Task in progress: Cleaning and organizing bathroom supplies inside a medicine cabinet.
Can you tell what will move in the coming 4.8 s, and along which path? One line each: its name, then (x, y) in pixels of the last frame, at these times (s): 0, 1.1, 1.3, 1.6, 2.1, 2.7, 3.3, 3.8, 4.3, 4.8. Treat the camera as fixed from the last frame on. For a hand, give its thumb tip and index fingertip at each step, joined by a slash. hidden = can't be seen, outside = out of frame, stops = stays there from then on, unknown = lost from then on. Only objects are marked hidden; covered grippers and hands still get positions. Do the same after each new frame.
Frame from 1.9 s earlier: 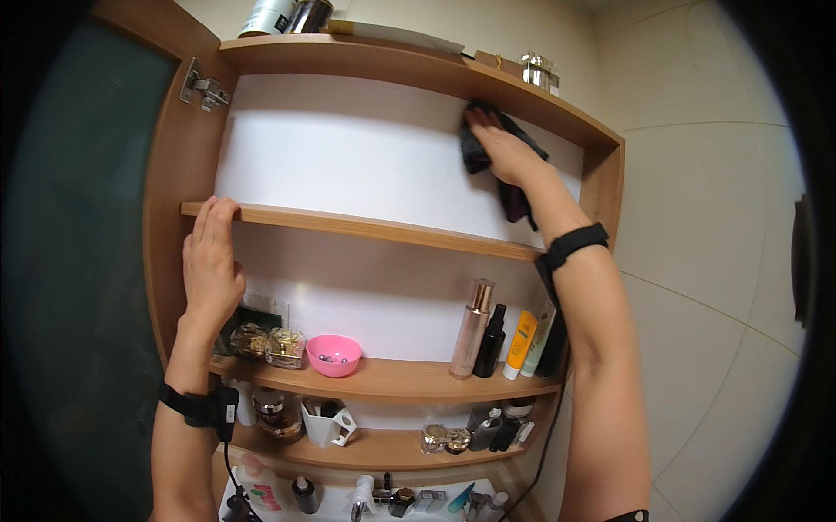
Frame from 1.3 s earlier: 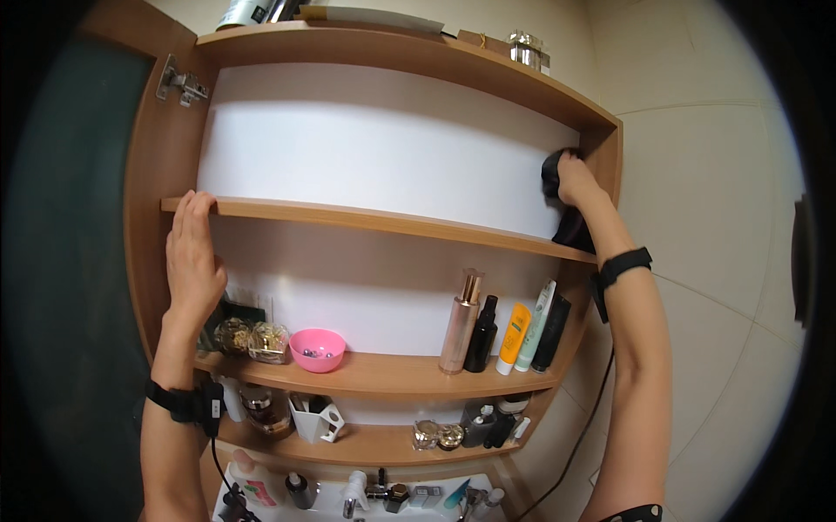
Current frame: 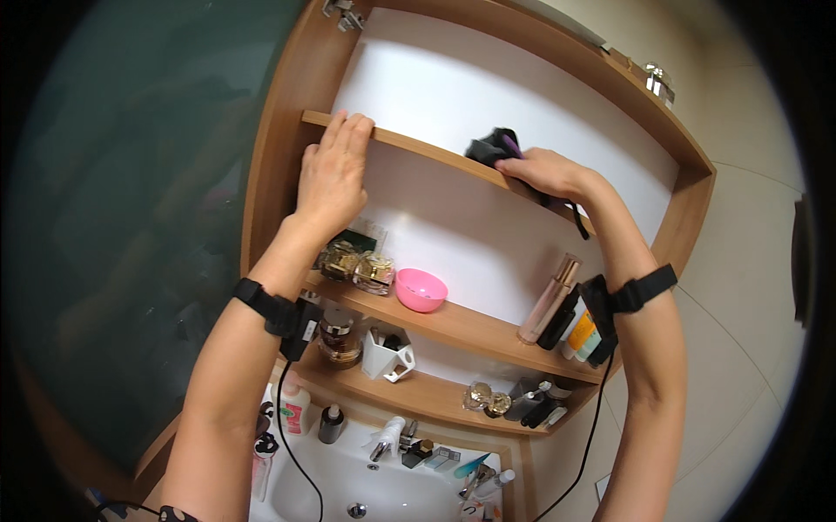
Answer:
dark gray and purple cleaning cloth: (503, 154) (535, 332) (537, 388) (524, 445) (466, 510) outside (336, 502) (376, 474) (438, 465) (437, 504)
pink and white plastic pouch: (260, 467) (260, 467) (260, 467) (260, 467) (260, 467) (242, 468) (346, 458) (356, 497) (389, 511) (455, 126)
left hand: (340, 171)/(363, 125) (289, 411)/(300, 397) (262, 450)/(270, 443) (212, 456)/(206, 439) (223, 468)/(191, 447) (218, 465)/(216, 460) (315, 469)/(317, 459) (340, 476)/(338, 468) (355, 486)/(353, 477) (376, 83)/(380, 77)

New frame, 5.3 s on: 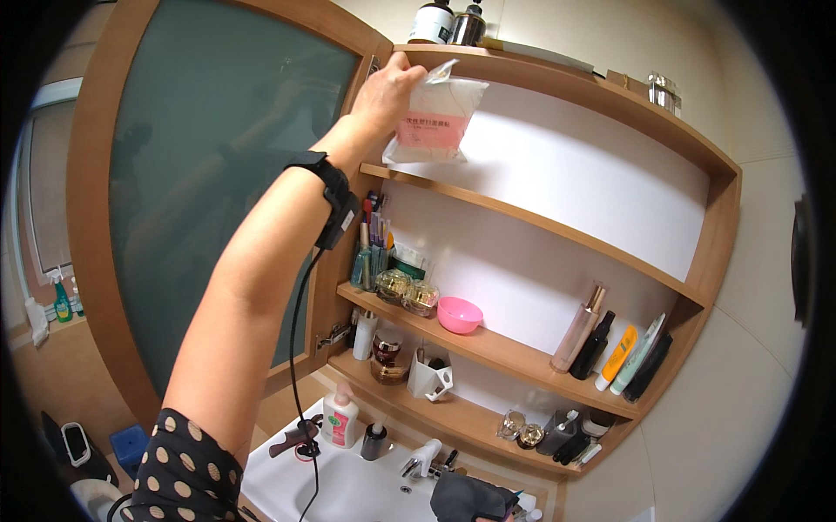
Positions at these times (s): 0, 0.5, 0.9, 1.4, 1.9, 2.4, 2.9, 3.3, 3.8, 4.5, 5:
dark gray and purple cleaning cloth: (468, 499) (475, 481) (471, 472) (465, 476) (474, 507) (499, 518) outside outside outside outside outside
pink and white plastic pouch: (432, 120) (425, 138) (434, 152) (442, 150) (420, 143) hidden hidden hidden hidden hidden hidden
left hand: (409, 83)/(421, 77) (412, 102)/(406, 82) (415, 111)/(410, 94) (447, 176)/(432, 139) (423, 166)/(412, 135) (423, 151)/(404, 126) (459, 252)/(450, 185) (398, 428)/(410, 394) outside outside/(245, 519) outside
right hand: (484, 502)/(494, 474) (496, 480)/(507, 457) (492, 474)/(502, 454) (484, 476)/(493, 458) (484, 517)/(495, 496) outside/(520, 502) outside/(528, 515) outside outside outside outside

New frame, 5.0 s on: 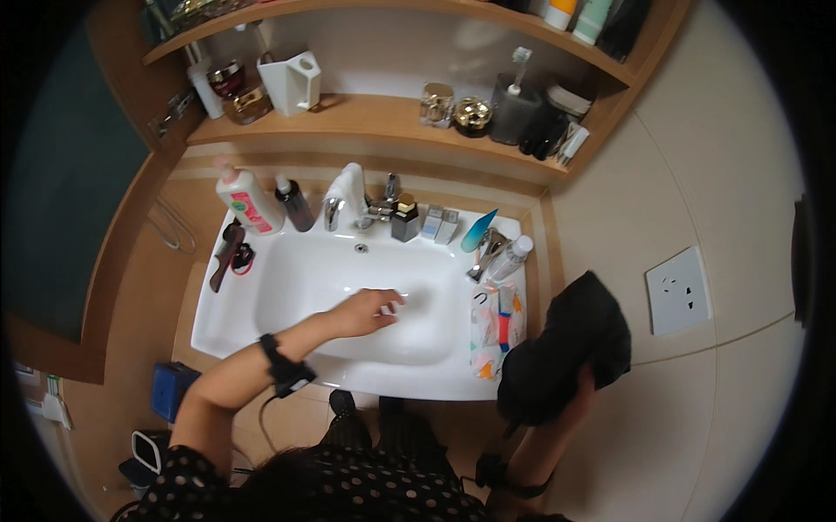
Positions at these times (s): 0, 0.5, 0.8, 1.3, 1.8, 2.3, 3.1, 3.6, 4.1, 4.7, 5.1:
dark gray and purple cleaning cloth: (567, 350) (545, 389) (549, 395) (537, 390) (432, 295) (395, 328) (338, 322) (315, 321) (312, 322) (395, 333) (449, 335)
turquoise cosmetic tube: (478, 231) (478, 231) (476, 231) (479, 232) (395, 250) (361, 325) (363, 247) (362, 240) (321, 218) (363, 262) (436, 226)
left hand: (390, 321)/(399, 305) (481, 272)/(484, 258) (476, 243)/(466, 224) (474, 220)/(474, 210) (366, 236)/(383, 230) (362, 274)/(371, 274) (338, 277)/(373, 269) (330, 271)/(374, 254) (295, 233)/(334, 232) (352, 278)/(355, 231) (432, 260)/(428, 185)
right hand: (586, 366)/(580, 338) (541, 406)/(571, 385) (550, 409)/(568, 392) (532, 401)/(559, 381) (444, 334)/(445, 290) (358, 347)/(369, 300) (339, 361)/(345, 323) (339, 361)/(320, 321) (347, 363)/(332, 317) (353, 342)/(365, 297) (425, 329)/(452, 277)

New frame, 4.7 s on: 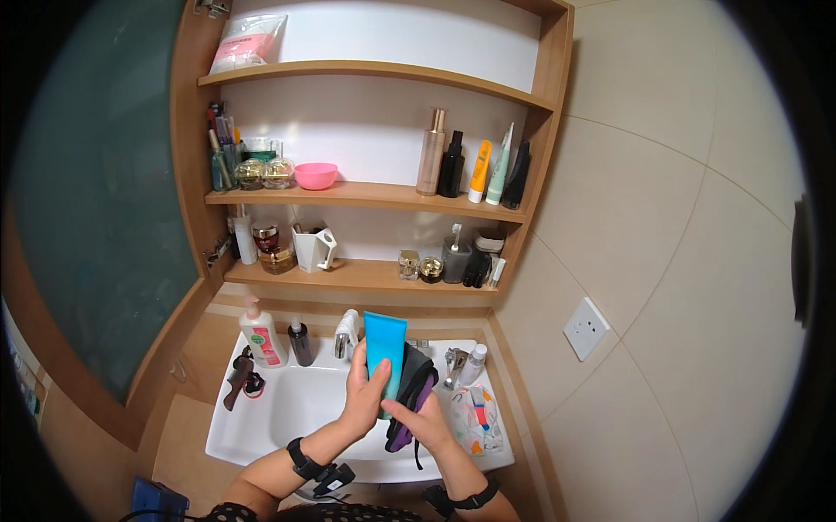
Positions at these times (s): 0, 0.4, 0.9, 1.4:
dark gray and purple cleaning cloth: (413, 391) (445, 389) (497, 343) (506, 374)
turquoise cosmetic tube: (384, 358) (427, 327) (473, 273) (524, 41)
left hand: (385, 360)/(379, 338) (431, 335)/(420, 305) (482, 296)/(465, 242) (543, 58)/(521, 36)
right hand: (388, 399)/(390, 376) (431, 385)/(439, 357) (475, 350)/(491, 325) (498, 389)/(509, 362)

